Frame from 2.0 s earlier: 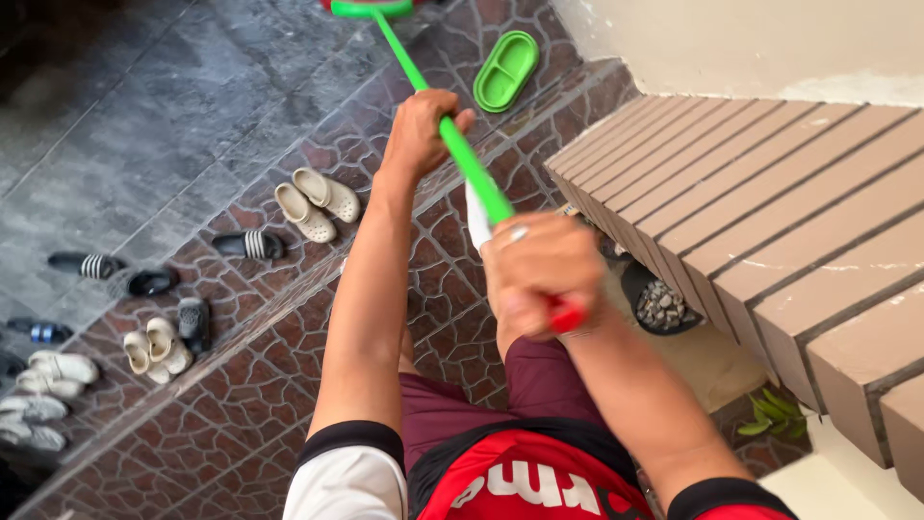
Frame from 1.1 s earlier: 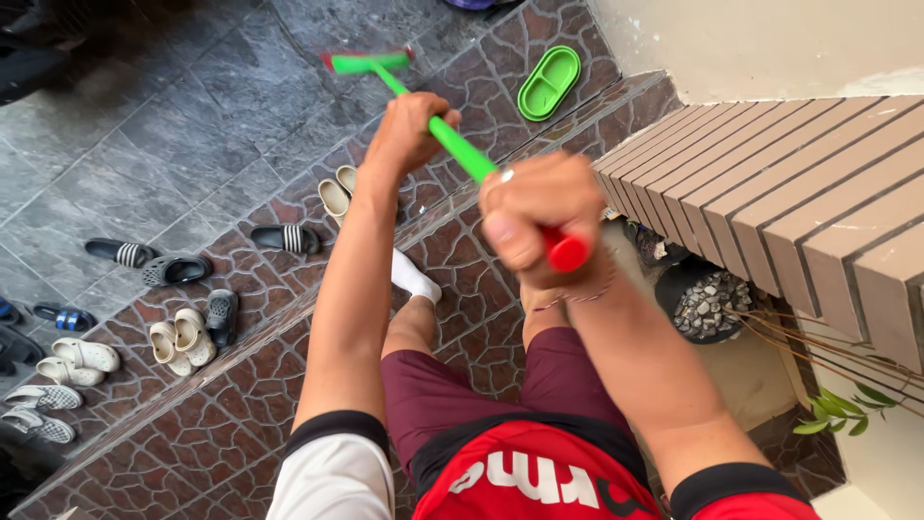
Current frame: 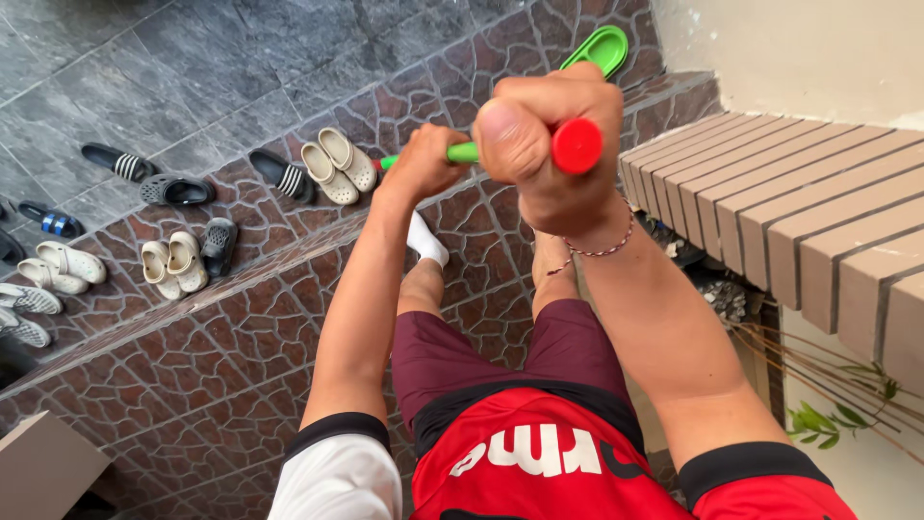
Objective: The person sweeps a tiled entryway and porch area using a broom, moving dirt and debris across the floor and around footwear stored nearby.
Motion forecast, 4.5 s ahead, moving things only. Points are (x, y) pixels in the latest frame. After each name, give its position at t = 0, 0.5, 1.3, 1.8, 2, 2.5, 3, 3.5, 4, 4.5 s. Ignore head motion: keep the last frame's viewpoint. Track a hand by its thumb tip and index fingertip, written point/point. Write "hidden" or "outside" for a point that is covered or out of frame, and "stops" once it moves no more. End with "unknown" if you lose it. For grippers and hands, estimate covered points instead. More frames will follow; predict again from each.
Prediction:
green broom with red bristles: (462, 152) (472, 155) (502, 184) (453, 188) (328, 271) (259, 354) (233, 342) outside outside outside
left hand: (464, 162)/(463, 157) (471, 143)/(467, 142) (507, 177)/(502, 174) (479, 141)/(463, 149) (362, 213)/(355, 224) (297, 312)/(295, 307) (283, 258)/(275, 263) (247, 454)/(242, 462) (267, 480)/(272, 484) (172, 441)/(161, 449)
right hand: (484, 121)/(520, 166) (489, 216)/(500, 226) (535, 241)/(548, 255) (553, 273)/(569, 285) (359, 371)/(389, 348) (238, 419)/(278, 421) outside/(251, 480) outside outside outside

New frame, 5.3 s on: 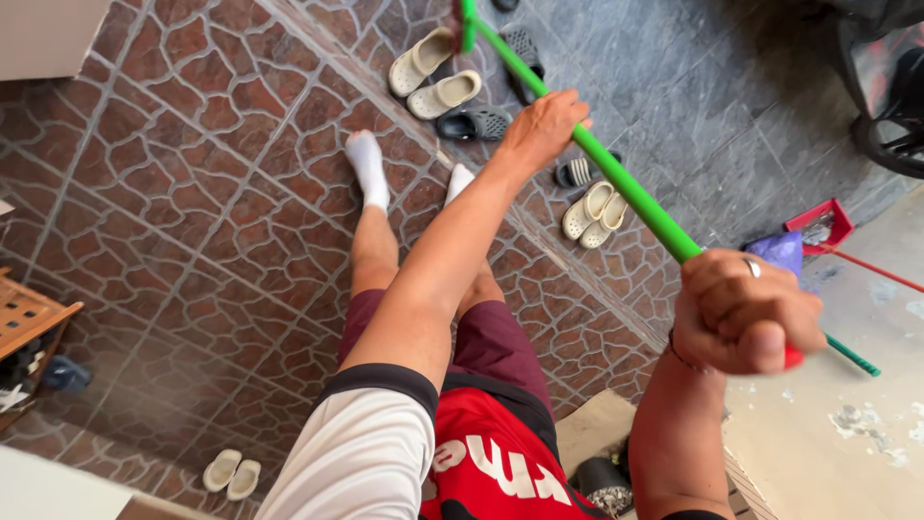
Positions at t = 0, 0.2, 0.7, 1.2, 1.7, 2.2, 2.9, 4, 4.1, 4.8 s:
green broom with red bristles: (583, 137) (597, 135) (619, 116) (581, 147) (611, 128) (542, 164) (635, 220) outside outside outside
left hand: (587, 128)/(573, 127) (597, 124)/(582, 126) (626, 100)/(612, 100) (574, 130)/(565, 135) (606, 113)/(595, 116) (526, 172)/(527, 171) (631, 212)/(615, 200) outside outside outside
right hand: (774, 322)/(747, 330) (839, 331)/(786, 334) (792, 331)/(754, 338) (801, 295)/(759, 307) (834, 337)/(777, 338) (674, 273)/(640, 293) outside outside outside outside

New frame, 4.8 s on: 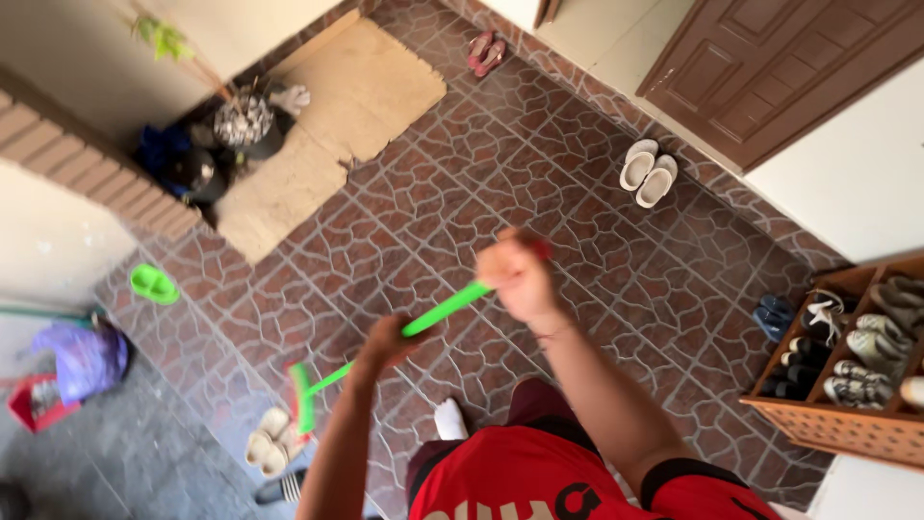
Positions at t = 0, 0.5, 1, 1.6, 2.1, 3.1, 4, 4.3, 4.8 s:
green broom with red bristles: (422, 322) (590, 122) (518, 91) outside outside outside outside outside (529, 19)
left hand: (431, 333)/(417, 340) (579, 164)/(578, 153) (506, 130)/(500, 131) (532, 50)/(529, 50) outside outside outside outside (537, 52)/(522, 45)
right hand: (509, 246)/(516, 267) (650, 51)/(664, 81) (571, 8)/(577, 28) outside outside outside outside outside outside

